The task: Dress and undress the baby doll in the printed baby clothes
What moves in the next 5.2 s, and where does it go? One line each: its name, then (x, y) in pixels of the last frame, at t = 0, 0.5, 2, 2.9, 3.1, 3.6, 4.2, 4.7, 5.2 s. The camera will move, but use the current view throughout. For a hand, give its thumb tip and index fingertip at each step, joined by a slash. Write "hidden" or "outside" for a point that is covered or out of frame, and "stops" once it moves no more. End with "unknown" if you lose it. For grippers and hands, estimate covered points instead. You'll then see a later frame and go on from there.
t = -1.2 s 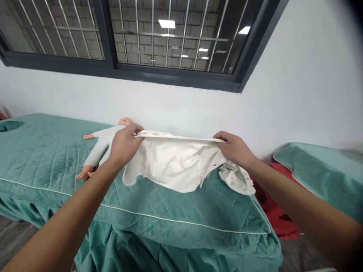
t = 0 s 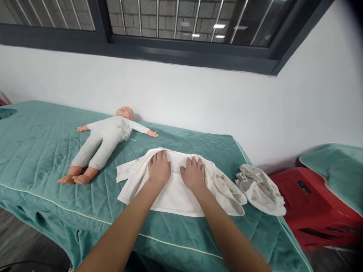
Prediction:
white printed baby shirt: (177, 183) (183, 163) (177, 161) (178, 161) (178, 161) (179, 164) stops
left hand: (168, 161)/(165, 151) (175, 150)/(174, 139) (140, 149)/(137, 143) (133, 140)/(138, 137) (136, 138)/(138, 135) (140, 142)/(141, 140) (171, 167)/(168, 160) (169, 172)/(177, 168) (172, 169)/(173, 170)
right hand: (185, 166)/(189, 158) (194, 154)/(199, 143) (165, 141)/(166, 136) (176, 143)/(173, 143) (170, 140)/(171, 144) (174, 146)/(170, 142) (178, 143)/(178, 138) (177, 144)/(171, 135) (175, 142)/(176, 135)

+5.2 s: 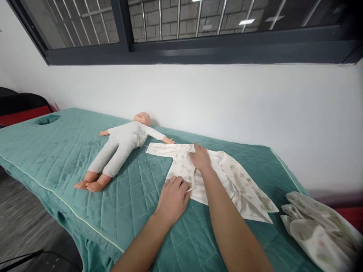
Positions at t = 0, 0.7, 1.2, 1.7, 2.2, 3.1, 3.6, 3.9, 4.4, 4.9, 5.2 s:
white printed baby shirt: (200, 181) (198, 179) (202, 178) (199, 177) stops
left hand: (188, 188)/(189, 189) (164, 174)/(163, 166) (176, 181)/(182, 178) (196, 195)/(191, 202) (193, 191)/(187, 200) (199, 196)/(197, 198) (237, 210)/(235, 211) (249, 221)/(242, 217) (279, 234)/(268, 220) (255, 203)/(239, 197) (240, 193)/(239, 194)
right hand: (192, 152)/(193, 144) (188, 150)/(185, 148) (245, 178)/(251, 182) (254, 173)/(259, 175) (297, 181)/(286, 174) (262, 170)/(263, 165) (228, 174)/(229, 172) (246, 167)/(241, 168) (250, 174)/(248, 169) (250, 173)/(251, 168) (248, 175)/(246, 169)

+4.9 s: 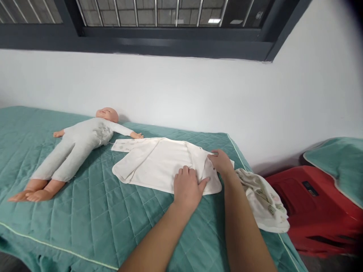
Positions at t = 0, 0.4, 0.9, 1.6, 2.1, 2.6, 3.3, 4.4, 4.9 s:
white printed baby shirt: (169, 164) (170, 164) (165, 167) (165, 167) (165, 167) (165, 167) (154, 170) (159, 166) (156, 166)
baby doll: (81, 140) (81, 140) (81, 140) (83, 135) (131, 141) (171, 161) (173, 164) (174, 165) (182, 165)
left hand: (207, 178)/(197, 176) (196, 173)/(196, 174) (111, 146)/(113, 141) (64, 127)/(83, 139) (111, 136)/(123, 135) (150, 150)/(155, 152) (145, 147)/(149, 147) (139, 143)/(138, 141) (139, 144)/(134, 146)
right hand: (209, 155)/(211, 151) (207, 157)/(207, 152) (165, 143)/(165, 139) (96, 110)/(108, 112) (142, 106)/(156, 106) (180, 126)/(190, 124) (144, 139)/(147, 139) (168, 132)/(168, 127) (202, 145)/(204, 147)

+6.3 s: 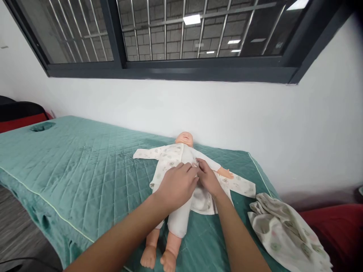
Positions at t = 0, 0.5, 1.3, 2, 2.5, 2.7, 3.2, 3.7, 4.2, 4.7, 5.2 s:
white printed baby shirt: (176, 162) (176, 166) (175, 164) (177, 165) (185, 162) (180, 159) (179, 167) (177, 167) (180, 162) (170, 163) (175, 166)
left hand: (194, 176)/(197, 174) (171, 178)/(171, 180) (217, 168)/(222, 165) (214, 172)/(215, 170) (216, 170)/(213, 170) (212, 171)/(213, 167) (194, 147)/(192, 150) (194, 156)/(196, 151) (181, 143)/(187, 139) (151, 173)/(155, 167) (152, 187)/(156, 175)
right hand: (195, 165)/(194, 159) (198, 164)/(197, 161) (231, 179)/(230, 181) (243, 170)/(245, 174) (258, 159)/(251, 161) (232, 152)/(226, 154) (188, 165)/(188, 153) (183, 167)/(178, 154) (173, 174)/(176, 178) (176, 167)/(178, 154) (190, 196)/(195, 184)

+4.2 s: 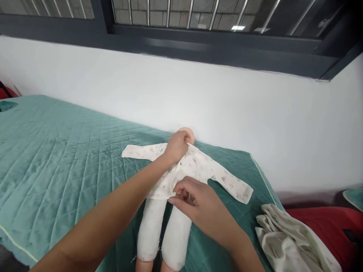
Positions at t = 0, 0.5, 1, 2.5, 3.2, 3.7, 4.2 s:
white printed baby shirt: (183, 170) (161, 177) (165, 188) (151, 201) (154, 199) (131, 240) hidden
white printed baby pants: (296, 242) (296, 242) (296, 242) (296, 242) (296, 242) (296, 242) (278, 255)
left hand: (183, 143)/(190, 138) (146, 182)/(151, 175) (146, 198)/(152, 183) (150, 198)/(156, 191) (126, 179)/(125, 182) unknown
right hand: (176, 192)/(181, 196) (179, 176)/(181, 159) (194, 215)/(201, 198) (182, 212)/(178, 191) (219, 220)/(224, 209) (258, 271)/(258, 245) (296, 271)/(280, 254)

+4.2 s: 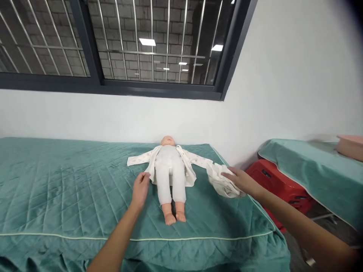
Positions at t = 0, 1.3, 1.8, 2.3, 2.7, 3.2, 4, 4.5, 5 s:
white printed baby pants: (224, 181) (159, 245) outside (153, 254) (158, 221) outside (168, 213) (167, 204) (166, 207)
left hand: (153, 174)/(154, 178) (164, 142)/(165, 136) (143, 195)/(147, 193) (146, 200)/(149, 203) (159, 169)/(158, 165) (147, 167)/(159, 153) (174, 186)/(179, 178) (169, 197)/(175, 185) (165, 171)/(173, 168)
right hand: (222, 174)/(220, 175) (173, 103)/(176, 112) (151, 268)/(140, 256) (155, 217)/(152, 213) (179, 169)/(172, 169) (173, 202)/(174, 177) (179, 141)/(180, 150) (172, 157)/(165, 164) (173, 178)/(167, 179)

